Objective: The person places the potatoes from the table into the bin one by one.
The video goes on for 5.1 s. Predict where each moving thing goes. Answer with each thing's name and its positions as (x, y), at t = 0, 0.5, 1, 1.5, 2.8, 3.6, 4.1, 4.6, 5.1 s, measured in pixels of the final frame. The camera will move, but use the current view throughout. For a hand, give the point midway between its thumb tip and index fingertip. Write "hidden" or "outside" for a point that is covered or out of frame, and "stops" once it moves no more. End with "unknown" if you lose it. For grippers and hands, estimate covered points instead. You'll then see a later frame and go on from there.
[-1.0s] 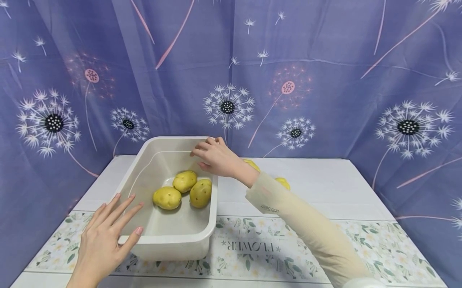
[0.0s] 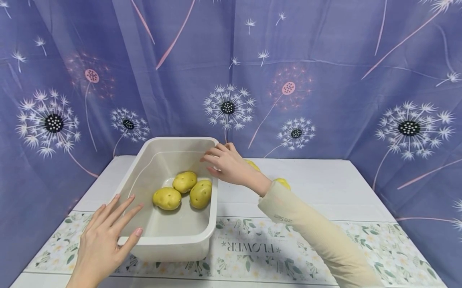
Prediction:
right hand: (207, 165) (211, 167) (215, 171) (222, 174) (244, 181) (256, 185) (261, 187) (266, 190) (268, 192)

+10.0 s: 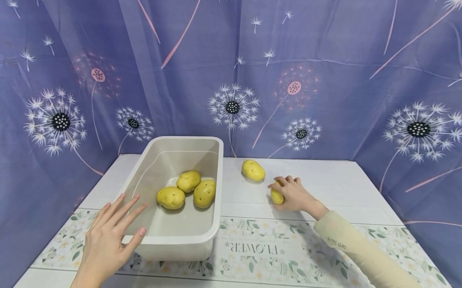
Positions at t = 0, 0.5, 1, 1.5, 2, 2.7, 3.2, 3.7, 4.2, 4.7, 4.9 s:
yellow potato: (280, 194) (279, 195) (278, 194) (275, 192) (272, 191) (267, 190) (264, 187) (260, 186) (256, 184) (251, 180) (249, 179)
right hand: (273, 197) (272, 198) (271, 198) (269, 197) (266, 196) (261, 195) (256, 192) (253, 191) (249, 190) (244, 186) (242, 186)

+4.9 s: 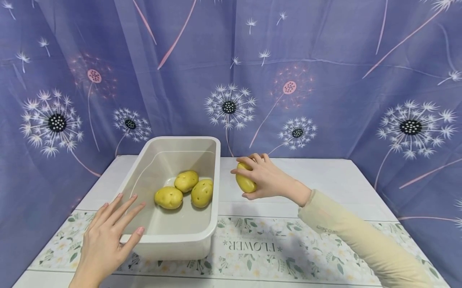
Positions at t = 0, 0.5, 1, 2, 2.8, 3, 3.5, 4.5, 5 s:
yellow potato: (246, 178) (241, 175) (234, 173) (217, 167) (202, 160) (200, 157) (199, 153) stops
right hand: (239, 184) (235, 182) (227, 181) (210, 174) (196, 166) (194, 163) (194, 160) stops

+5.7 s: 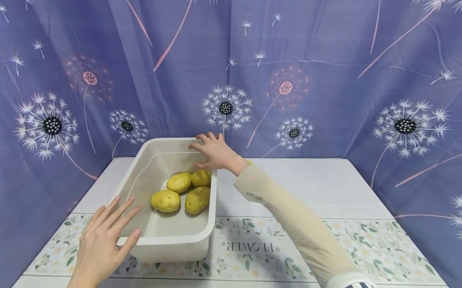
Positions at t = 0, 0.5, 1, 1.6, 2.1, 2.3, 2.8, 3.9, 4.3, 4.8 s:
right hand: (195, 157) (199, 156) (204, 155) (215, 155) (221, 157) (224, 158) (232, 159) (242, 162) (242, 164) (242, 166)

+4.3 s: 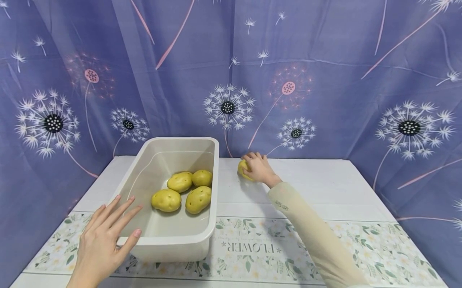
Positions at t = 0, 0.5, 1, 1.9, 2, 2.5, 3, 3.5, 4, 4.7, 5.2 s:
right hand: (244, 164) (243, 166) (244, 169) (244, 170) (244, 170) (244, 170) (244, 170) (243, 170) (243, 171) (242, 175) (240, 176)

